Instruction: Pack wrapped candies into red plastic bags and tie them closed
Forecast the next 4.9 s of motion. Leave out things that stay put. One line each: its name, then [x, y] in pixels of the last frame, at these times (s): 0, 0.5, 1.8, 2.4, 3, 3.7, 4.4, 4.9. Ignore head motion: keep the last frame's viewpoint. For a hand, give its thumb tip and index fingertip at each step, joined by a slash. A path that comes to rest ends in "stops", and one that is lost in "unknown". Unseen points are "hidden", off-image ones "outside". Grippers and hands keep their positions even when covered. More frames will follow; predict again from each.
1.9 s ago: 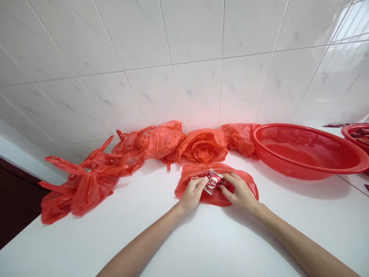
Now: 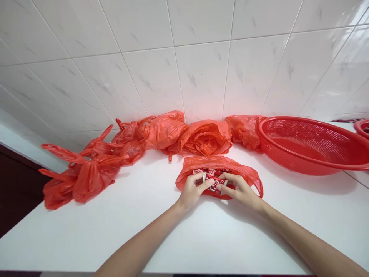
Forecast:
red plastic bag: [219, 178] [216, 177] [214, 172] [215, 169] [219, 174] [217, 177] [213, 159] [207, 186]
bunch of red and white wrapped candies: [212, 182] [209, 175] [206, 172] [208, 170] hidden hidden hidden hidden
left hand: [215, 179]/[216, 182] [199, 174]/[198, 162] [179, 172]/[178, 153] [181, 160]/[184, 145] [183, 111]/[183, 97] [210, 118]/[206, 99] [175, 132]/[180, 123] [209, 152]/[215, 142]
right hand: [215, 184]/[214, 186] [222, 182]/[215, 173] [248, 162]/[246, 149] [255, 159]/[253, 146] [296, 121]/[288, 105] [222, 173]/[204, 143] [236, 116]/[236, 127] [203, 142]/[211, 150]

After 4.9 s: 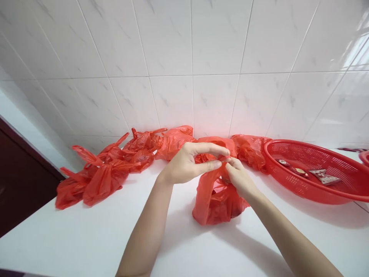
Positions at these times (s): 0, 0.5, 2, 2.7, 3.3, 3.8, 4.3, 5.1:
red plastic bag: [218, 199] [219, 192] [215, 189] [216, 192] [213, 189] [211, 182] [219, 213] [146, 140]
left hand: [223, 167]/[229, 159] [214, 155]/[224, 137] [216, 151]/[220, 147] [225, 155]/[230, 154] [209, 145]/[207, 146] [195, 135]/[195, 135] [229, 157]/[228, 135] [143, 108]/[144, 121]
right hand: [215, 157]/[221, 165] [218, 159]/[229, 170] [212, 168]/[224, 177] [227, 169]/[225, 164] [233, 176]/[232, 184] [245, 167]/[253, 168] [224, 166]/[238, 168] [297, 135]/[295, 129]

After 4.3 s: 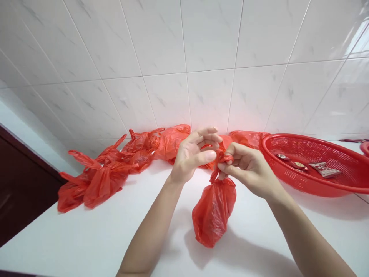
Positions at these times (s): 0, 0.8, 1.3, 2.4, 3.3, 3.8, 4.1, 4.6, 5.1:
red plastic bag: [213, 212] [138, 142] [139, 150] stops
red plastic bag: hidden hidden hidden [206, 159] [242, 150] [250, 149] [242, 162] [215, 162] [207, 154]
left hand: [221, 156]/[220, 133] [135, 109]/[138, 122] unknown
right hand: [216, 165]/[231, 167] [290, 130]/[288, 124] [268, 143]/[262, 141] [211, 177]/[210, 159] [250, 136]/[245, 134] [264, 130]/[256, 134] [252, 134]/[248, 144] [245, 146]/[245, 136] [212, 169]/[220, 133]

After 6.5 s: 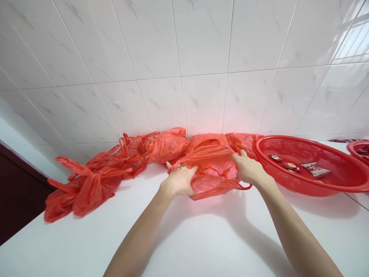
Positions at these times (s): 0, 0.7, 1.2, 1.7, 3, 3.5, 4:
red plastic bag: [210, 171] [211, 192] [207, 189] [211, 186] [212, 189] stops
left hand: [188, 194]/[197, 173] [209, 183]/[220, 187] [204, 196]/[202, 190] [194, 197]/[198, 194] [210, 185]/[216, 195] [192, 196]/[199, 190] [201, 199]/[200, 192]
right hand: [244, 171]/[231, 163] [237, 171]/[218, 163] [218, 187]/[222, 180] [237, 184]/[221, 170] [231, 186]/[221, 188] [233, 194]/[223, 187] [233, 194]/[222, 185]

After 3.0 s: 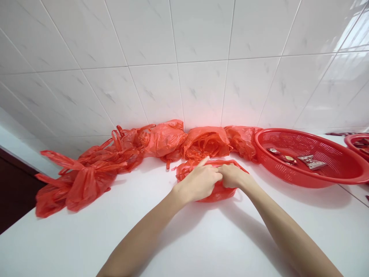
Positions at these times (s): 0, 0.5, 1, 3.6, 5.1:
bunch of dark red wrapped candies: [302, 161] [302, 161] [302, 161] hidden [257, 143]
left hand: [208, 179]/[214, 188] [189, 190]/[197, 183] [198, 192]/[198, 185] unknown
right hand: [228, 179]/[219, 181] [230, 187]/[221, 180] [231, 187]/[220, 178] unknown

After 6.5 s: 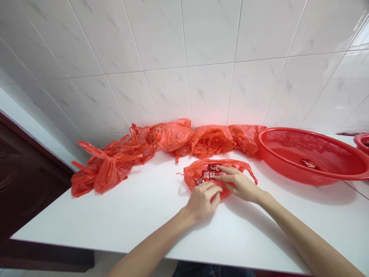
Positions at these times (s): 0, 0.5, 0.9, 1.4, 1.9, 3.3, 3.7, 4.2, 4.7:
red plastic bag: [213, 177] [213, 177] [213, 177] [213, 177] [213, 177] [216, 177] [214, 177] [216, 173] [221, 159]
bunch of dark red wrapped candies: [209, 175] [215, 175] [218, 172] [217, 175] [216, 175] [217, 172] [213, 173] [216, 172] [219, 171]
left hand: [215, 191]/[221, 191] [207, 181]/[211, 167] [211, 173]/[217, 165] [209, 176]/[214, 172] [211, 174]/[213, 171] [205, 172]/[213, 171] [196, 174]/[207, 168] [188, 165]/[192, 154] [198, 119]/[197, 117]
right hand: [228, 181]/[213, 178] [230, 184]/[222, 177] [225, 178]/[219, 168] [230, 180]/[226, 182] [228, 181]/[221, 175] [227, 179]/[221, 168] [231, 171]/[225, 163] [248, 167]/[243, 154] [262, 122]/[261, 110]

